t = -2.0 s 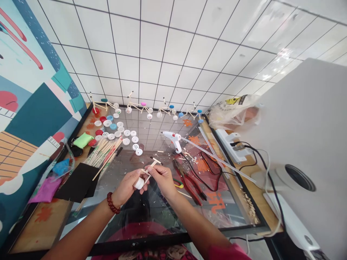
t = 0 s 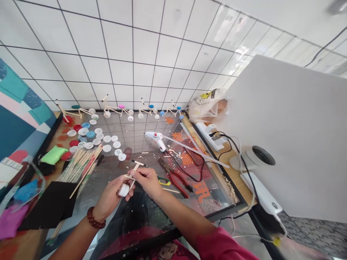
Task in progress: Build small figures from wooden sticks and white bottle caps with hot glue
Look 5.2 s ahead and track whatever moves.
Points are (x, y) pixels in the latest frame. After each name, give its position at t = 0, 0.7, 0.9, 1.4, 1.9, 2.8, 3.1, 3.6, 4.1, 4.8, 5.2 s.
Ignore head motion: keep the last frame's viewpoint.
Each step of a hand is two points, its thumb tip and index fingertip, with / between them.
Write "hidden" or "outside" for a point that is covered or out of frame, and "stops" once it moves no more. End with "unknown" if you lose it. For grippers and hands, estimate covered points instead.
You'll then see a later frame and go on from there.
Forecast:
wooden stick handlebar and fork with white cap wheel: (131, 179) (130, 179) (130, 178) (127, 173) (128, 174) (127, 176) (127, 176) (127, 176) (126, 177) (120, 174) (131, 166)
left hand: (126, 176)/(134, 183) (124, 176)/(134, 183) (123, 176)/(134, 181) (127, 181)/(118, 166) (131, 181)/(122, 166) (128, 178)/(127, 179) (128, 178)/(128, 175) (127, 177)/(128, 177) (128, 178)/(127, 179) (121, 174)/(120, 173) (114, 172)/(115, 169)
right hand: (131, 172)/(128, 180) (131, 173)/(128, 174) (133, 173)/(129, 168) (132, 177)/(130, 165) (132, 172)/(129, 171) (131, 173)/(130, 173) (131, 173)/(129, 174) (131, 173)/(129, 174) (129, 175)/(128, 175) (124, 183)/(124, 179) (135, 170)/(134, 173)

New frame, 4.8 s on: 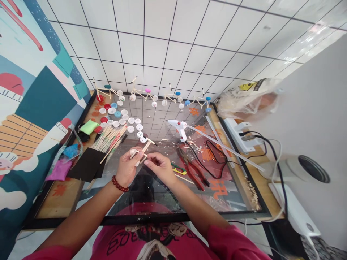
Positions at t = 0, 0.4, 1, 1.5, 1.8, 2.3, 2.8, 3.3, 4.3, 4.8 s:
wooden stick handlebar and fork with white cap wheel: (142, 152) (153, 148) (158, 145) (157, 150) (157, 153) (155, 156) (157, 158) (155, 154) (154, 158) (154, 158)
left hand: (144, 153)/(142, 152) (138, 149)/(138, 147) (144, 149)/(143, 144) (157, 149)/(157, 149) (159, 154)/(159, 151) (159, 158)/(156, 157) (161, 160)/(157, 159) (158, 155)/(157, 153) (162, 154)/(162, 154) (159, 150)/(160, 151)
right hand: (145, 161)/(145, 158) (157, 152)/(155, 154) (163, 148)/(160, 149) (163, 148)/(162, 146) (162, 149)/(161, 150) (158, 152)/(158, 153) (159, 152)/(160, 155) (163, 149)/(162, 148) (163, 153)/(160, 154) (163, 152)/(161, 148)

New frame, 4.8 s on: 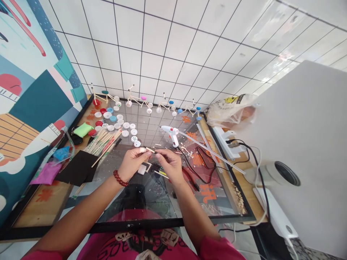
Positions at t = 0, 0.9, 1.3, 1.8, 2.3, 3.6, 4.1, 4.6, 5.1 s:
wooden stick handlebar and fork with white cap wheel: (146, 161) (146, 162) (147, 159) (148, 155) (146, 155) (147, 166) (146, 167) (146, 163) (151, 155)
left hand: (152, 153)/(153, 155) (153, 155)/(153, 157) (152, 154)/(153, 152) (150, 151)/(151, 149) (149, 152)/(150, 149) (155, 159)/(154, 159) stops
right hand: (156, 155)/(154, 152) (157, 155)/(154, 156) (157, 154)/(156, 154) (152, 159)/(152, 158) (153, 154)/(152, 150) (155, 156)/(153, 157) (154, 157)/(153, 159) (155, 156)/(155, 151) (150, 158)/(150, 157)

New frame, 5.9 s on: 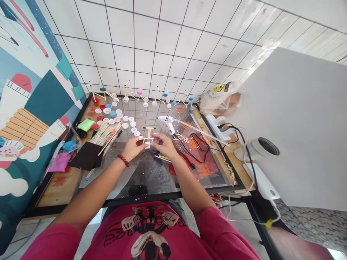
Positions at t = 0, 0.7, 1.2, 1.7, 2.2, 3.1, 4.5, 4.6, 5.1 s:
wooden stick handlebar and fork with white cap wheel: (149, 138) (147, 139) (145, 140) (144, 142) (144, 141) (146, 143) (139, 147) stops
left hand: (151, 145)/(149, 140) (148, 148)/(146, 137) (147, 153)/(145, 138) (144, 144)/(142, 140) (146, 143)/(143, 140) (147, 146)/(144, 141) (143, 143)/(142, 140) (143, 143)/(142, 142) (145, 147)/(145, 143)
right hand: (150, 143)/(151, 137) (149, 143)/(149, 144) (147, 145)/(147, 144) (147, 146)/(146, 145) (147, 145)/(148, 140) (151, 143)/(148, 144) (143, 150)/(145, 149) (146, 147)/(148, 147) (149, 143)/(148, 138)

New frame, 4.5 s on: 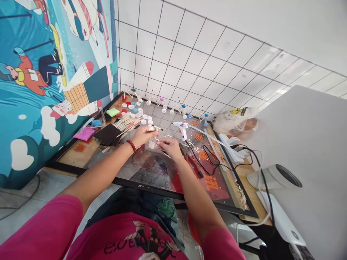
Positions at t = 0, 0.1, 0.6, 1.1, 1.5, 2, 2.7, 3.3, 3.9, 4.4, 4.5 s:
left hand: (160, 133)/(158, 132) (160, 133)/(158, 133) (162, 135)/(160, 134) (163, 136)/(160, 135) (163, 135)/(160, 134) (163, 135)/(160, 133) (148, 118)/(148, 124) (159, 131)/(157, 130) (157, 132)/(156, 131) (155, 128)/(156, 129) (155, 128)/(155, 129)
right hand: (156, 141)/(157, 142) (160, 139)/(161, 142) (165, 135)/(164, 132) (164, 135)/(162, 137) (163, 135)/(162, 137) (154, 140)/(155, 143) (159, 137)/(159, 140) (186, 135)/(184, 138) unknown

